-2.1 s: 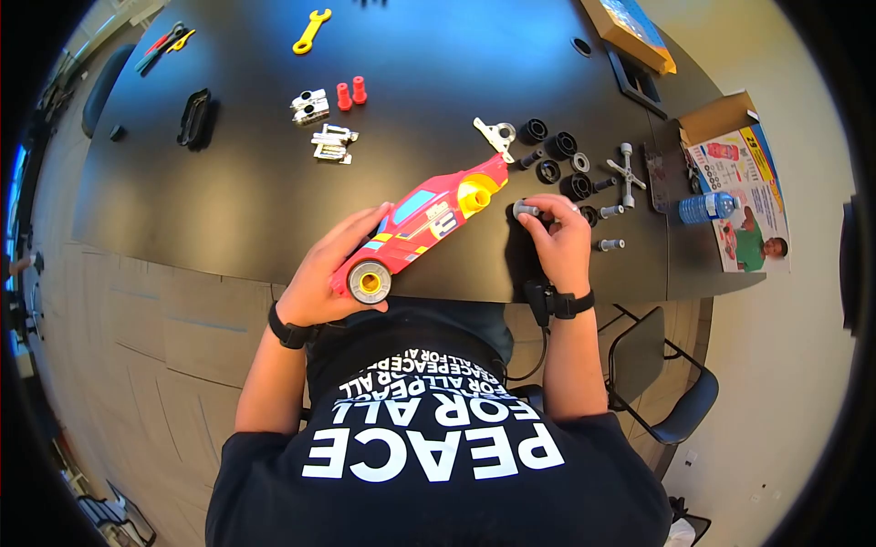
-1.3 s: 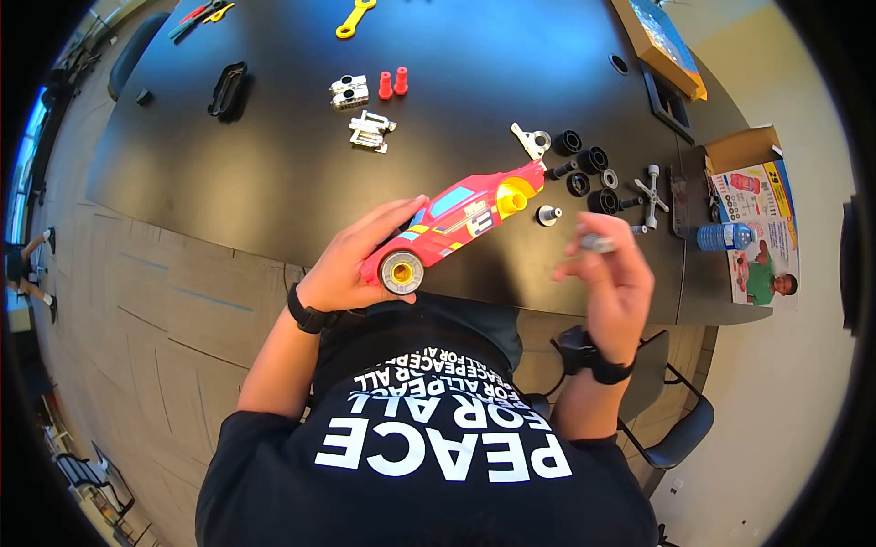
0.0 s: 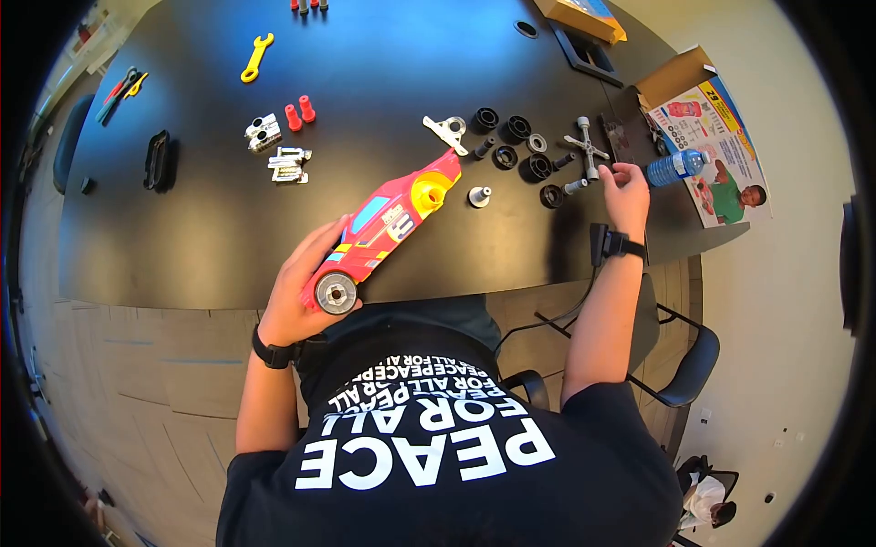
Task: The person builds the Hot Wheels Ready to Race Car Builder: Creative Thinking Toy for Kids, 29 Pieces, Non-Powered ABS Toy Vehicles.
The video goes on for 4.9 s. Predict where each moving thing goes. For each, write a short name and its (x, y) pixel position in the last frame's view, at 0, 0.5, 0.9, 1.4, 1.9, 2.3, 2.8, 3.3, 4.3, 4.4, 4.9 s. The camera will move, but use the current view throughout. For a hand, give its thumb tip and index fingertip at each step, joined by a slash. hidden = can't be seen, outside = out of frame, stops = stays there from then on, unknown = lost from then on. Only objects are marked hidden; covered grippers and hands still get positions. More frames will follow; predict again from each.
red toy car body: (385, 230) (380, 235) (366, 228) (383, 205) (380, 203) (384, 210) (376, 216) (379, 233) (381, 229) (384, 232) (381, 239)
gray cross wrench: (587, 148) (551, 109) (315, 308) (315, 311) (316, 293) (320, 297) (304, 317) (547, 254) (524, 206) stops
black wheel: (535, 168) (535, 168) (535, 168) (535, 168) (535, 168) (535, 168) (535, 168) (535, 168) (550, 150) (534, 158) (438, 204)
right hand: (602, 163)/(615, 163) (606, 137)/(603, 106) (378, 306)/(333, 300) (348, 368)/(291, 328) (363, 361)/(285, 329) (373, 401)/(304, 337) (375, 342)/(328, 333) (575, 221)/(574, 207) (548, 167)/(546, 123) (527, 179)/(533, 123) (461, 228)/(445, 177)

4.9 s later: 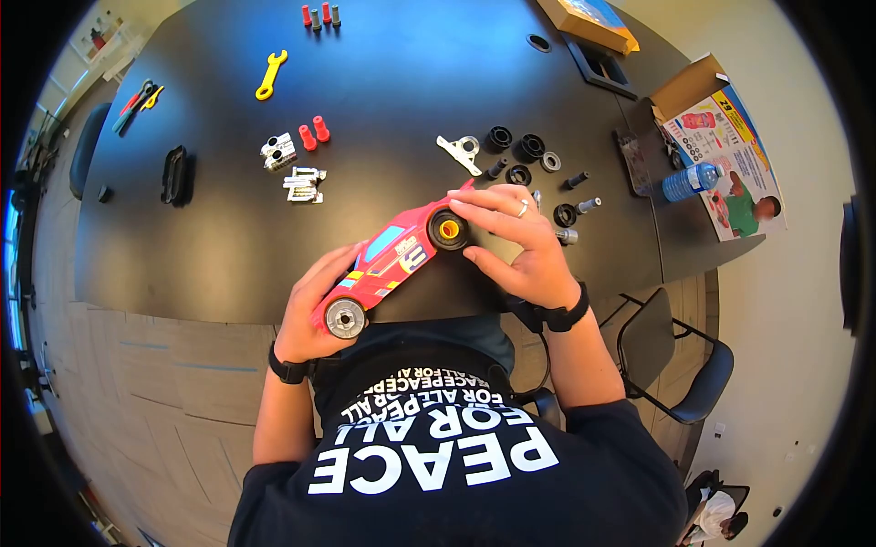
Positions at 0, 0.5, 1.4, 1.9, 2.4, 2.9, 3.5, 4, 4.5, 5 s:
red toy car body: (394, 261) (395, 262) (395, 262) (395, 263) (394, 261) (396, 261) (382, 237) (396, 237) stops
gray bolt: (345, 319) (345, 319) (345, 321) (343, 319) (343, 319) hidden hidden (303, 272) stops
black wheel: (449, 228) (449, 228) (449, 228) (447, 227) (447, 228) (454, 227) (441, 221) (431, 229) stops
black hubcap ring: (519, 175) (519, 175) (475, 218) (450, 227) (450, 227) (449, 230) (435, 221) (430, 226) stops
right hand: (473, 252)/(456, 202) (524, 180)/(533, 152) (477, 206)/(471, 181) (454, 214)/(454, 205) (460, 217)/(465, 191) (438, 252)/(459, 211) (415, 235)/(461, 210) (423, 239)/(447, 213) (530, 196)/(540, 187) (571, 196)/(589, 176)

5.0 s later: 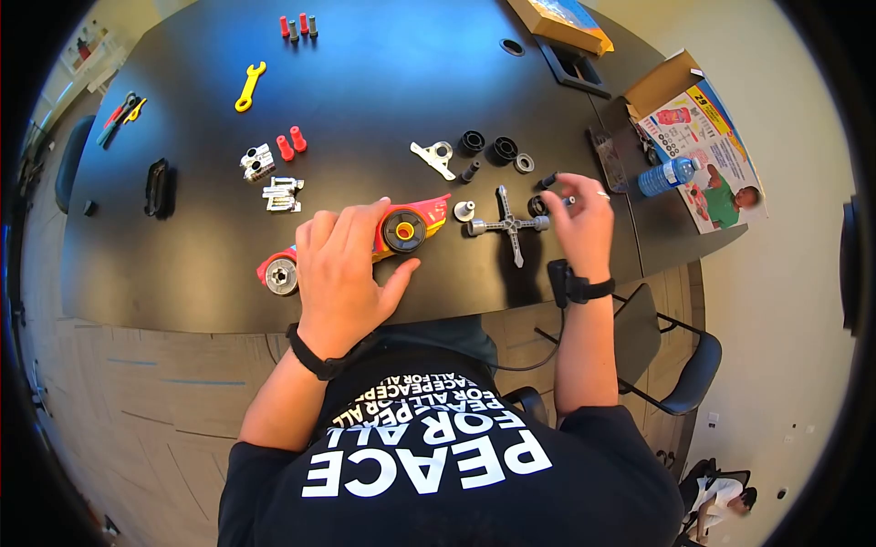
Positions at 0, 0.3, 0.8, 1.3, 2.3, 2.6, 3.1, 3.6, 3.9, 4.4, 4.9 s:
red toy car body: (375, 239) (375, 239) (374, 240) (376, 242) (377, 243) (378, 242) (377, 245) (379, 242) (381, 242) (390, 235) (387, 254)
gray cross wrench: (509, 224) hidden hidden hidden (525, 207) (438, 207) (410, 219) (404, 219) (410, 215) (530, 239) (516, 235)
black wheel: (402, 230) (403, 231) (402, 231) (401, 233) (401, 232) (401, 235) (399, 237) (399, 235) (402, 235) (406, 233) (408, 263)
black hubcap ring: (404, 230) (404, 231) (402, 232) (403, 233) (403, 232) (402, 235) (401, 237) (401, 235) (403, 235) (407, 233) (409, 266)
black bolt: (469, 172) (472, 167) (431, 209) (404, 229) (401, 232) (401, 234) (400, 236) (401, 235) (403, 233) (406, 234) (408, 268)
left hand: (403, 257)/(386, 200) (406, 255)/(388, 209) (399, 252)/(386, 207) (402, 252)/(387, 209) (399, 252)/(387, 209) (397, 252)/(385, 211) (406, 257)/(388, 212) (405, 259)/(389, 214) (406, 263)/(389, 211) (406, 265)/(389, 200) (374, 267)/(393, 210)
right hand: (545, 195)/(561, 175) (469, 174)/(481, 150) (442, 218)/(430, 187) (400, 239)/(399, 211) (568, 201)/(568, 185) (481, 186)/(477, 174) (411, 206)/(429, 165) (407, 222)/(428, 183) (415, 211)/(434, 183) (551, 232)/(549, 231) (523, 236)/(532, 213)

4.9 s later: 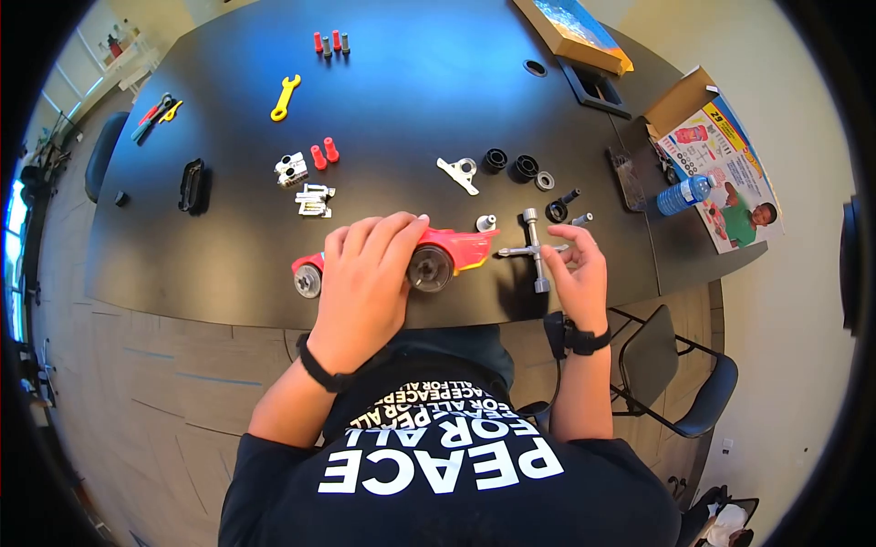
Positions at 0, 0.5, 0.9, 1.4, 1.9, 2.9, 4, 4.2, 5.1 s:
red toy car body: (411, 257) (415, 268) (411, 282) (402, 264) (379, 260) (393, 258) (392, 259) (387, 260) (364, 263)
black wheel: (523, 168) (523, 168) (523, 168) (524, 166) (375, 306) (360, 296) (366, 296) stops
black hubcap ring: (556, 211) (556, 211) (556, 211) (556, 211) (556, 211) (556, 211) (561, 191) (538, 186) (362, 297)
left hand: (397, 270)/(418, 216) (393, 299)/(348, 221) (375, 323)/(357, 251) (368, 310)/(351, 258) (367, 303)/(351, 256) (362, 301)/(345, 257) (361, 300)/(344, 256) unknown
right hand: (541, 249)/(550, 228) (478, 282)/(490, 240) (472, 275)/(471, 238) (519, 179)/(525, 144) (394, 323)/(364, 281) (561, 195)/(564, 183) (562, 191)/(558, 171) (541, 199)/(546, 182) (369, 286)/(350, 272)

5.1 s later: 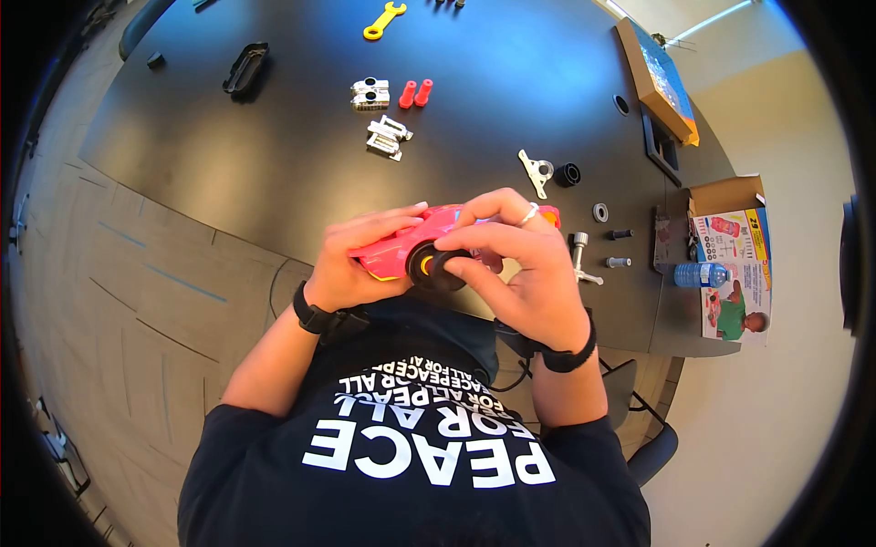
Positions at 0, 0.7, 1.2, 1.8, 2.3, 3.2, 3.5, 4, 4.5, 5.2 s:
red toy car body: (438, 227) (437, 229) (438, 230) (441, 225) (464, 231) (462, 233) (457, 225) (458, 231) (464, 230) (466, 235)
gray cross wrench: (576, 271) (576, 271) (576, 271) (576, 271) (576, 271) (576, 271) (576, 271) (576, 271) (576, 271) (593, 281)
black hubcap ring: (446, 268) (426, 269) (424, 269) (425, 263) (420, 256) (425, 258) (427, 256) (429, 259) (420, 259) (429, 261)
black bolt: (619, 234) (619, 234) (619, 234) (619, 234) hidden hidden (444, 275) (434, 260) (423, 260) (433, 263)
right hand: (457, 258)/(448, 238) (437, 267)/(418, 243) (427, 294)/(419, 253) (421, 286)/(428, 239) (579, 218)/(593, 200) (592, 244)/(586, 203) (432, 288)/(450, 256) (434, 282)/(456, 216) (564, 293)/(585, 292) (615, 288)/(625, 276)

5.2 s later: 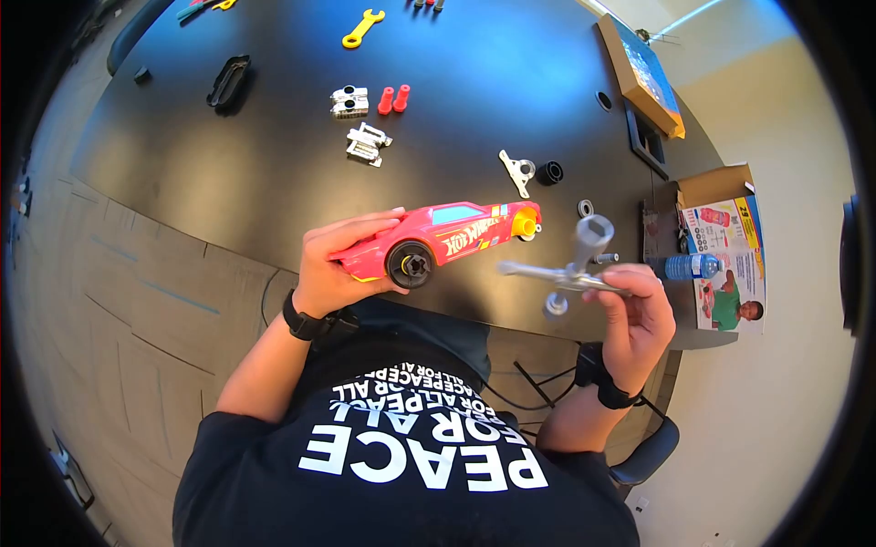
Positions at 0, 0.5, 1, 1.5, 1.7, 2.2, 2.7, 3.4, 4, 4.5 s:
gray cross wrench: (575, 278) (464, 271) (441, 284) (433, 290) (537, 281) (574, 264) (561, 255) stops
black wheel: (549, 172) (549, 172) (549, 172) (549, 172) (549, 172) (549, 172) (549, 172) (570, 180) (525, 234) (524, 234)
right hand: (599, 284)/(608, 271) (523, 282)/(504, 258) (451, 301)/(473, 269) (453, 317)/(457, 292) (571, 275)/(584, 253) (595, 259)/(590, 260) (576, 259)/(584, 256) (563, 190)/(575, 160) (557, 233)/(574, 197) (583, 209)/(585, 190)

